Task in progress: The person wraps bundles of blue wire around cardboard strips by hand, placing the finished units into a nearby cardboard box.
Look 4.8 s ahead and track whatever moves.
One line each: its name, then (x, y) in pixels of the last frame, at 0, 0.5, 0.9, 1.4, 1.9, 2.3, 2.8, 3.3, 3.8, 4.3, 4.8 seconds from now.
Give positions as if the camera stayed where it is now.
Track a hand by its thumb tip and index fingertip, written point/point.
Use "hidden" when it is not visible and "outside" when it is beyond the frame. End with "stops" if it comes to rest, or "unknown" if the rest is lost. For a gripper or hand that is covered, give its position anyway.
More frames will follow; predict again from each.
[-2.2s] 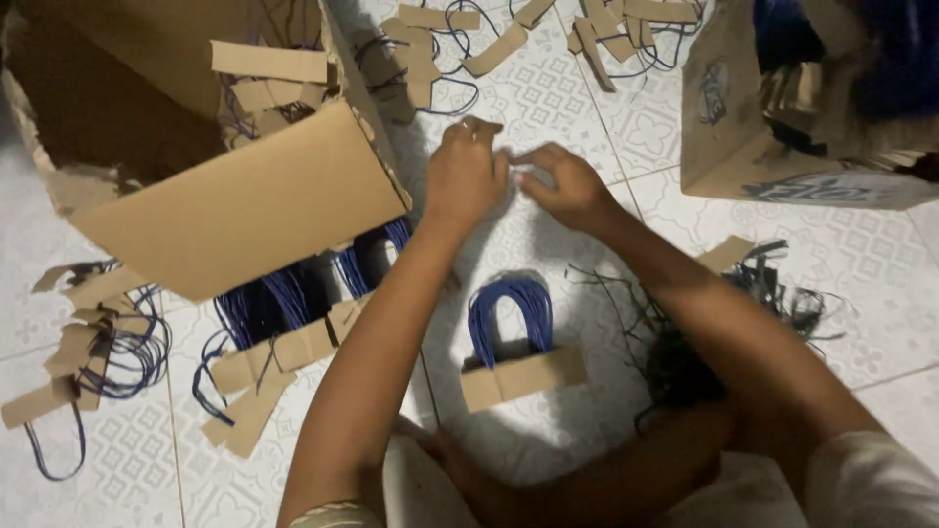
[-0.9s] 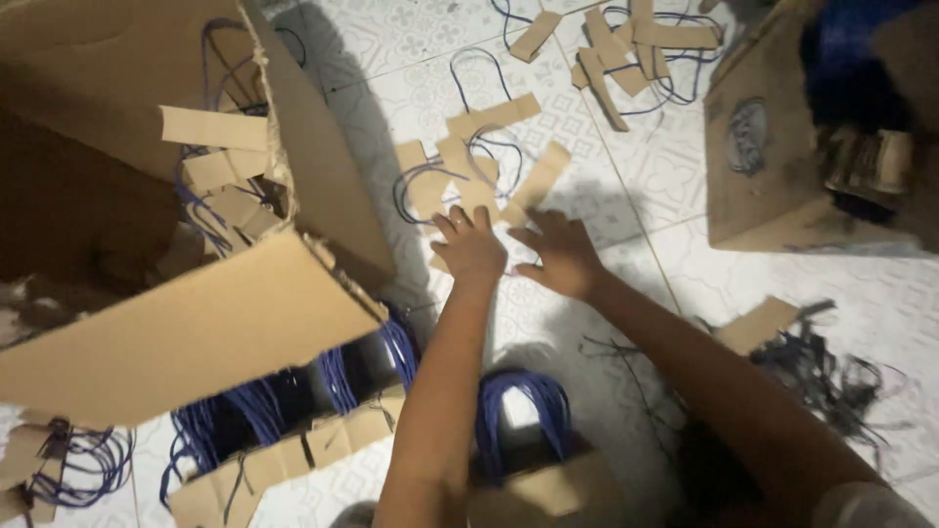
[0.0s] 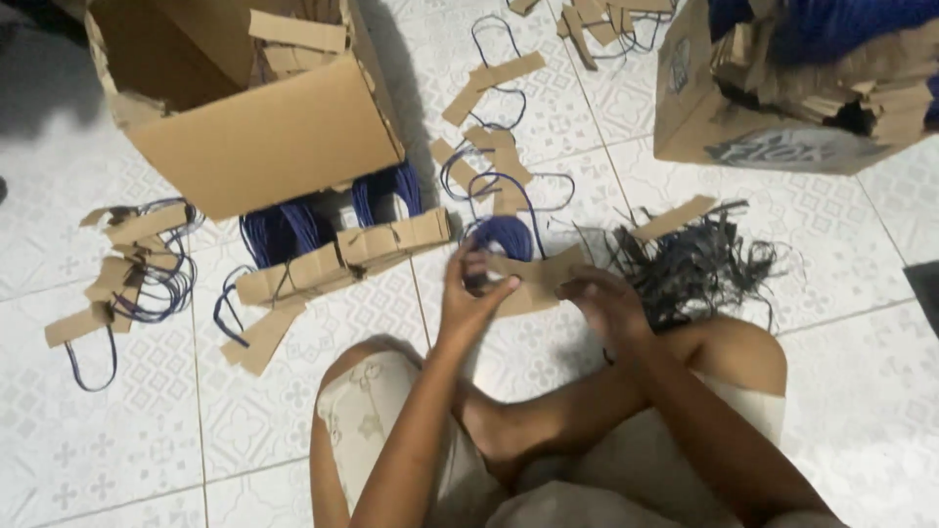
cardboard strip with blue cord loop: (534, 273) (514, 308) (515, 305) hidden hidden hidden hidden hidden hidden hidden hidden
stack of cardboard strips with blue loops: (514, 264) (514, 264) (510, 284) stops
left hand: (518, 283)/(471, 244) (491, 317)/(474, 310) (469, 302)/(462, 299) (432, 317)/(420, 301) (315, 381)/(318, 370) (440, 317)/(441, 301) (523, 333)/(518, 279) (506, 326)/(486, 279) (525, 319)/(513, 277) (521, 313)/(507, 272) (525, 321)/(506, 280)
right hand: (590, 291)/(575, 272) (555, 302)/(577, 279) (560, 298)/(558, 289) (554, 295)/(559, 273) (555, 298)/(560, 275) (553, 296)/(560, 273) (535, 313)/(529, 285) (536, 309)/(532, 283) (525, 315)/(514, 292) (534, 305)/(525, 289) (542, 313)/(532, 272)

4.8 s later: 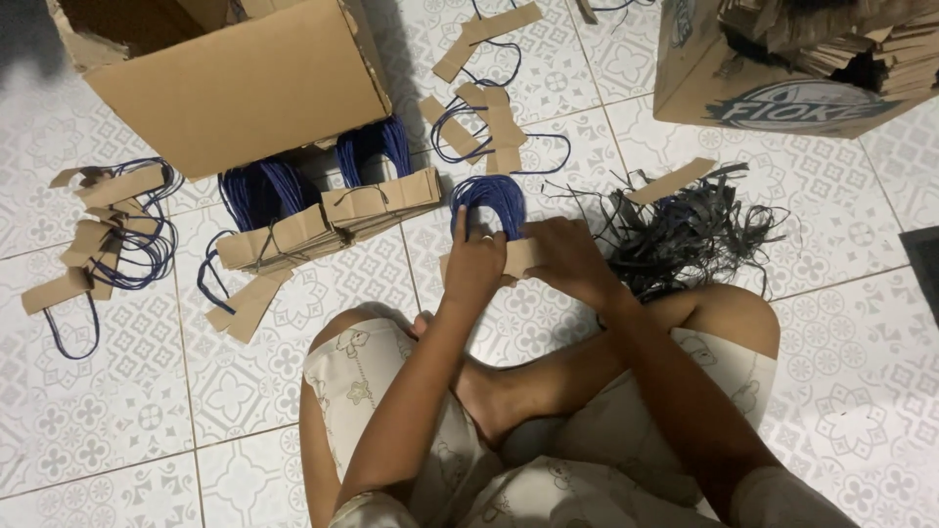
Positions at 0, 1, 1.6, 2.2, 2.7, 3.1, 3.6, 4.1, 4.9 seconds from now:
left hand: (512, 285)/(493, 243) (510, 283)/(499, 249) (500, 286)/(497, 247) (494, 279)/(498, 248) (499, 282)/(498, 249) (509, 283)/(503, 245) (509, 283)/(501, 247) (500, 282)/(499, 250) (495, 265)/(504, 260)
right hand: (529, 276)/(520, 234) (517, 285)/(516, 237) (529, 286)/(514, 224) (538, 284)/(537, 244) (528, 290)/(527, 232) (525, 278)/(526, 244) (554, 222)/(549, 215) (522, 224)/(536, 207) (501, 214)/(513, 194)

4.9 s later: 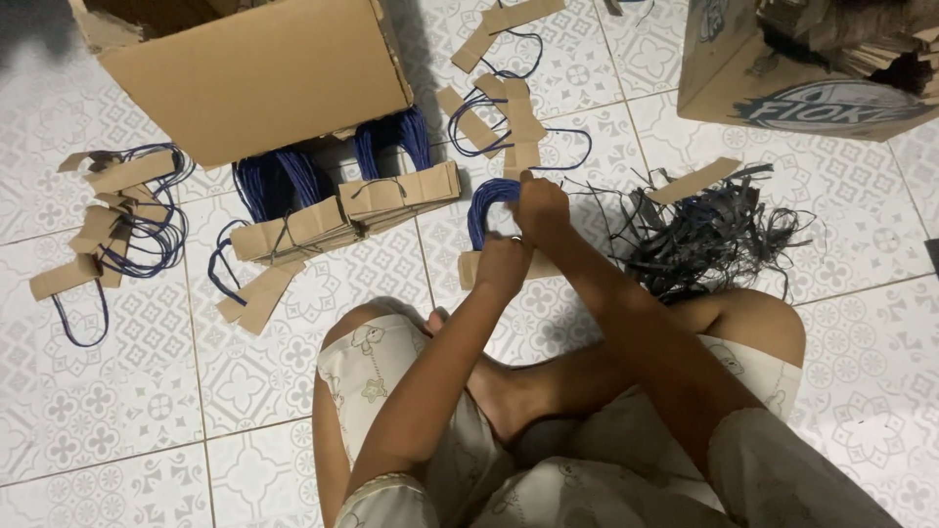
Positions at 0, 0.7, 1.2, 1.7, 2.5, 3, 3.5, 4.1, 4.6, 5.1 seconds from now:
left hand: (506, 258)/(515, 254) (505, 264)/(512, 248) (520, 295)/(513, 226) (496, 287)/(496, 239) (512, 299)/(510, 247) (508, 300)/(502, 242) (505, 286)/(499, 240) (512, 283)/(502, 246) (510, 281)/(501, 243) (494, 291)/(491, 251)
right hand: (514, 207)/(527, 187) (500, 195)/(498, 188) (548, 279)/(550, 219) (543, 275)/(547, 233) (528, 295)/(520, 251) (526, 286)/(518, 248) (536, 283)/(515, 243) (538, 295)/(520, 260) (533, 278)/(514, 249) (543, 284)/(505, 252)

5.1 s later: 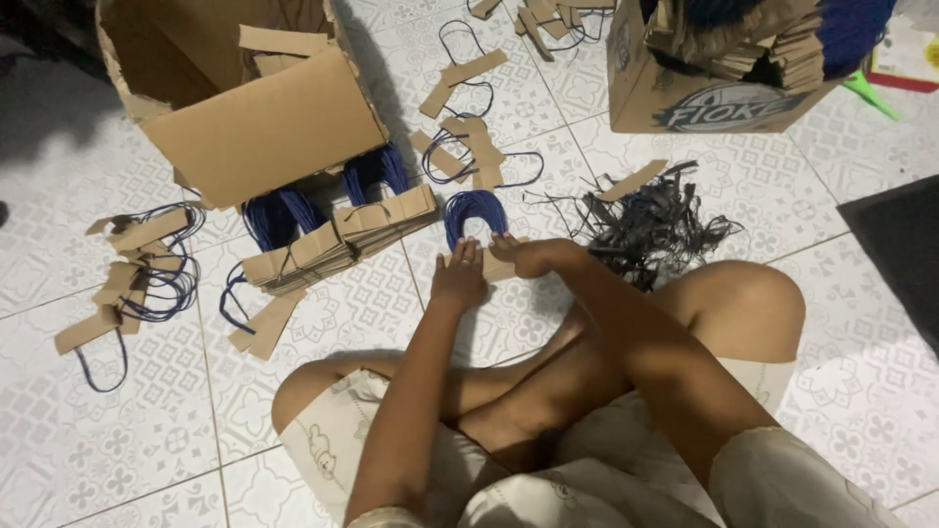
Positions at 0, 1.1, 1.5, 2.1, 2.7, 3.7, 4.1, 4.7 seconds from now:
stack of cardboard strips with blue loops: (480, 246) (490, 222) (491, 224) (493, 221) (498, 224) (498, 220) (486, 213) (486, 213)
left hand: (485, 282)/(478, 249) (476, 273)/(462, 235) (474, 274)/(471, 253) (476, 275)/(472, 251) (431, 239)/(438, 249) (438, 244)/(432, 243) (442, 244)/(438, 233) (453, 234)/(456, 223)
right hand: (527, 269)/(491, 248) (535, 266)/(529, 225) (531, 264)/(525, 239) (530, 265)/(520, 226) (537, 200)/(542, 225) (545, 196)/(546, 216) (538, 193)/(541, 204) (521, 176)/(519, 176)

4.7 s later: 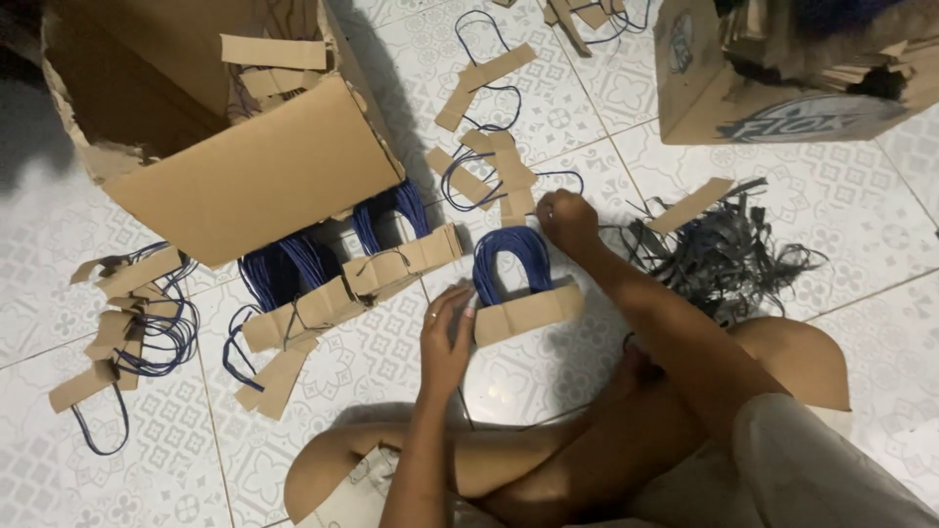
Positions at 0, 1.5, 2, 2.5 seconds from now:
pair of cardboard strips with blue loops: (508, 163) (532, 289) (531, 318) (515, 344)
left hand: (471, 308)/(475, 291) (510, 351)/(503, 299) (514, 352)/(504, 307) (503, 364)/(505, 330)
right hand: (546, 206)/(543, 205) (532, 337)/(532, 315) (558, 300)/(566, 286) (547, 322)/(556, 279)

